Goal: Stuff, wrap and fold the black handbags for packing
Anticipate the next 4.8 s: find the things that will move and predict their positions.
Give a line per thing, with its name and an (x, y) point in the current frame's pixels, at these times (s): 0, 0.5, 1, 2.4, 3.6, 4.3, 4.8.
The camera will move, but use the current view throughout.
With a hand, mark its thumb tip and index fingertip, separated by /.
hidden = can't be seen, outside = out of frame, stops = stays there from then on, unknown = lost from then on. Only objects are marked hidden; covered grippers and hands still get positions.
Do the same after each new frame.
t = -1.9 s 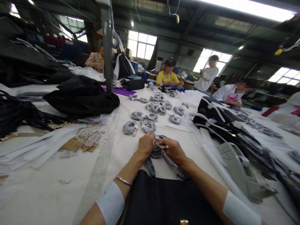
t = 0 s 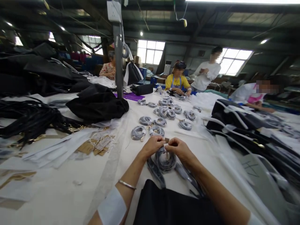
coiled strap in gray plastic wrap: (165, 159) (167, 163) (167, 167) (167, 161) hidden (168, 161) (167, 165)
small white paper strip: (166, 147) (169, 152) (168, 156) (168, 150) hidden (169, 150) (168, 151)
left hand: (166, 143)/(165, 146) (167, 150)/(166, 148) (167, 155)/(165, 154) (172, 153)/(167, 151) unknown
right hand: (166, 147)/(170, 146) (169, 150)/(172, 150) (169, 152)/(167, 152) (237, 162)/(233, 158) outside (205, 161)/(205, 150) (172, 152)/(178, 152)

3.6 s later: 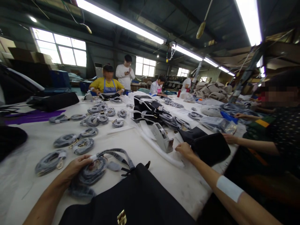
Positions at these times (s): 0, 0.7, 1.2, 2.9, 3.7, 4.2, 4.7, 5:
black handbag: (129, 203) (129, 203) (129, 203) (129, 203) (129, 203) outside outside outside
coiled strap in gray plastic wrap: hidden (88, 170) (77, 178) (106, 158) (107, 161) stops
right hand: (175, 149)/(177, 150) (115, 148)/(118, 140) (92, 159)/(101, 154) (109, 154)/(107, 147) (177, 177)/(175, 174) (149, 223)/(139, 211) (138, 173)/(132, 166) (128, 181)/(127, 179)

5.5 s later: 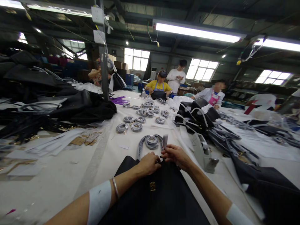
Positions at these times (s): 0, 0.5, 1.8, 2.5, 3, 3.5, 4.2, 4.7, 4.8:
black handbag: (155, 197) (154, 202) (154, 198) (153, 191) (155, 188) (151, 182) stops
left hand: (160, 166)/(161, 162) (161, 163)/(160, 162) (128, 162)/(125, 160) (127, 157)/(122, 162) (129, 163)/(126, 170) unknown
right hand: (165, 147)/(164, 149) (163, 146)/(166, 144) (170, 162)/(173, 160) (169, 169)/(169, 173) (166, 160)/(169, 165) (174, 168)/(172, 169) (183, 220)/(167, 174) (178, 204)/(165, 180) (175, 201)/(166, 184)

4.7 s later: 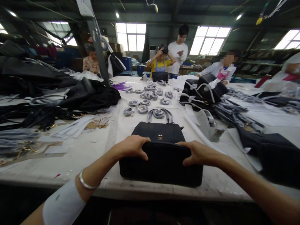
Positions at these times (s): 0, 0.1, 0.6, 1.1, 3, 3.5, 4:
black handbag: (160, 153) (160, 153) (160, 153) (160, 152) (159, 146) stops
left hand: (147, 160)/(151, 146) (146, 158)/(150, 146) (151, 151)/(148, 145) (152, 146)/(146, 142) (161, 130)/(157, 124) (162, 130)/(158, 125) (163, 131)/(159, 126)
right hand: (186, 164)/(174, 149) (184, 162)/(175, 151) (170, 144)/(176, 145) (172, 140)/(177, 145) unknown

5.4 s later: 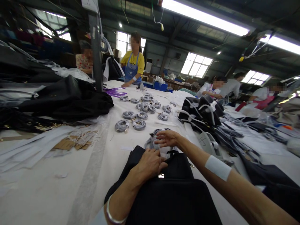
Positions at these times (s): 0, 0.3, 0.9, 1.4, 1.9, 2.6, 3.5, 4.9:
black handbag: (162, 189) (163, 189) (166, 193) (166, 201) (165, 205) (162, 204) (160, 209) (163, 216)
left hand: (167, 164)/(165, 163) (159, 159)/(160, 157) (155, 142)/(153, 136) (164, 161)/(163, 159) (158, 171)/(163, 171) (160, 179)/(162, 174) (160, 191)/(167, 170) (114, 220)/(118, 195)
right hand: (157, 134)/(156, 136) (156, 139)/(156, 139) (152, 145)/(151, 146) (166, 151)/(158, 146) (169, 177)/(165, 179) (164, 179)/(172, 179) (163, 183)/(168, 182) (166, 190)/(172, 197)

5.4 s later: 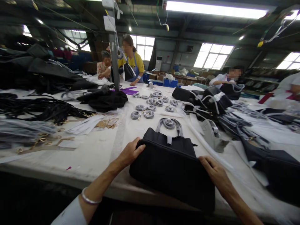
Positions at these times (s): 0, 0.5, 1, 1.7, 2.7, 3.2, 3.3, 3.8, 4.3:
black handbag: (171, 167) (170, 169) (154, 162) (152, 147) (158, 153) (159, 161) (160, 160) (157, 152) (151, 149)
left hand: (145, 144)/(142, 146) (149, 140)/(141, 140) (142, 131)/(143, 128) (165, 139)/(164, 132) (135, 143)/(130, 152) (121, 136)/(125, 147) unknown
right hand: (198, 157)/(197, 162) (195, 163)/(198, 163) (182, 157)/(178, 157) (201, 160)/(191, 161) (192, 153)/(189, 162) (182, 143)/(182, 151) (178, 142)/(179, 147) (177, 141)/(180, 145) (189, 143)/(186, 148)

